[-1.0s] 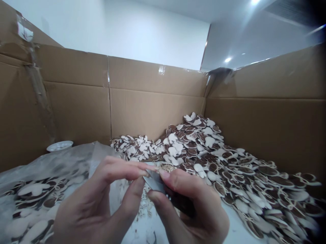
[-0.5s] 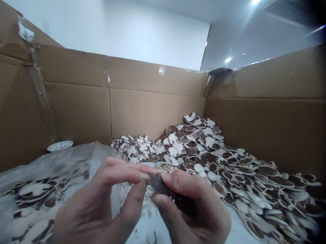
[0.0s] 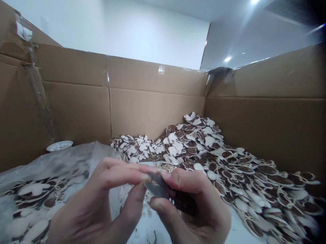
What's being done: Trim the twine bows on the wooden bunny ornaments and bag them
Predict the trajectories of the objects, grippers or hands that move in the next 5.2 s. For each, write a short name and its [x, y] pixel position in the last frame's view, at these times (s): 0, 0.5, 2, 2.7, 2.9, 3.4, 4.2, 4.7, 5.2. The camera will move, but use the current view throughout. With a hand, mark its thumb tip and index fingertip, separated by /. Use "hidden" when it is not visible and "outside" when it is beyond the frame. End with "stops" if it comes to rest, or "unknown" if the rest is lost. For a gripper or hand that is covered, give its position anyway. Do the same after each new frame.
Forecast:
black thread snips: [169, 194] [168, 189] [190, 161] [172, 174] [171, 172] [174, 170] [187, 191] [195, 179] [166, 174]
small white ornament piece with twine: [146, 181] [151, 180] [158, 175] [149, 165] [150, 166] [151, 170] [152, 172] [140, 165] [143, 168]
left hand: [139, 186]/[149, 187] [144, 185]/[154, 189] [151, 170]/[149, 185] [142, 160]/[139, 178] [144, 161]/[139, 180] [145, 163]/[144, 175] [156, 167]/[148, 172] [140, 159]/[133, 175] [149, 164]/[138, 172]
right hand: [152, 192]/[164, 186] [156, 191]/[166, 188] [173, 153]/[163, 178] [146, 170]/[154, 174] [148, 172]/[155, 176] [156, 167]/[155, 176] [154, 174]/[158, 186] [172, 158]/[161, 174] [164, 183]/[164, 170]

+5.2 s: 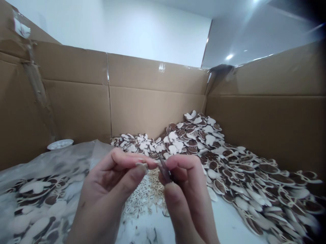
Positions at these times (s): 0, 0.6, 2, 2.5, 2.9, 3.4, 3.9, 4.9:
black thread snips: [166, 172] [158, 182] [161, 182] [162, 181] [161, 180] [160, 183] [145, 192] [159, 184]
small white ornament piece with twine: [142, 166] [138, 163] [141, 162] [144, 157] [142, 160] [143, 162] [145, 165] [142, 167]
left hand: [148, 162]/[137, 171] [141, 158]/[128, 137] [147, 162]/[138, 163] [149, 161]/[148, 162] [146, 159]/[144, 163] [150, 160]/[145, 161] [145, 162]/[143, 168] [144, 161]/[141, 172]
right hand: [164, 181]/[164, 168] [148, 189]/[157, 169] [150, 189]/[158, 175] [150, 185]/[161, 181] [147, 185]/[157, 178] [152, 190]/[159, 185] [141, 202]/[151, 194] [151, 191]/[158, 186]

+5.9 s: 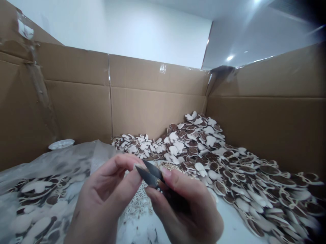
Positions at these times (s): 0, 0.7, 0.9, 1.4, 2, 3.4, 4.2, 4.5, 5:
black thread snips: [161, 184] [162, 186] [162, 184] [163, 183] [163, 182] [173, 174] [172, 173] [166, 173] [177, 169]
small white ornament piece with twine: [141, 166] [144, 169] [143, 166] [145, 167] [144, 166] [153, 178] [145, 164] [140, 161] [120, 149]
left hand: [152, 165]/[143, 167] [146, 163]/[140, 175] [149, 163]/[142, 173] [149, 164]/[144, 177] [146, 170]/[141, 168] [154, 173]/[143, 188] [138, 159]/[135, 178] [135, 158]/[129, 177] [118, 147]/[116, 165]
right hand: [152, 186]/[160, 177] [153, 195]/[158, 188] [154, 190]/[160, 182] [155, 193]/[160, 186] [158, 194]/[163, 189] [157, 175]/[161, 177] [142, 177]/[155, 173] [132, 182]/[150, 167] [155, 162]/[156, 172]

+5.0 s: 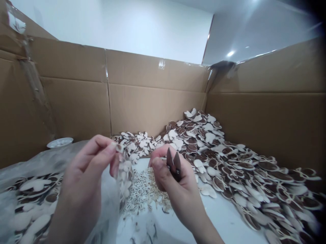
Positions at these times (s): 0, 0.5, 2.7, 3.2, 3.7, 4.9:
black thread snips: [174, 167] [194, 158] [206, 136] [218, 145] [188, 157] [152, 173]
brown bunny ornament with twine bow: hidden hidden hidden [71, 164] [132, 168] [139, 162]
right hand: [152, 159]/[153, 170] [170, 149]/[183, 175] [192, 132]/[194, 122] [198, 137]/[196, 127] [172, 147]/[155, 145] [149, 170]/[149, 171]

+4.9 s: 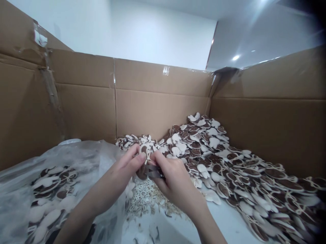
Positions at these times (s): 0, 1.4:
black thread snips: [156, 173] [181, 168]
brown bunny ornament with twine bow: [144, 163] [151, 171]
left hand: [145, 150]/[151, 156] [156, 172]/[161, 188]
right hand: [153, 170]/[154, 171] [163, 160]/[168, 185]

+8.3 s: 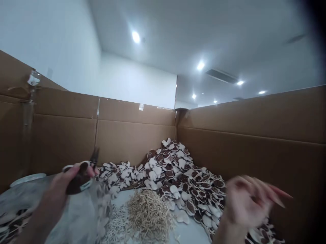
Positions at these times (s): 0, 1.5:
black thread snips: [92, 166] [115, 184]
brown bunny ornament with twine bow: [77, 178] [107, 178]
left hand: [79, 163]/[90, 176] [103, 166]/[118, 161]
right hand: [256, 178]/[236, 179] [119, 183]/[112, 203]

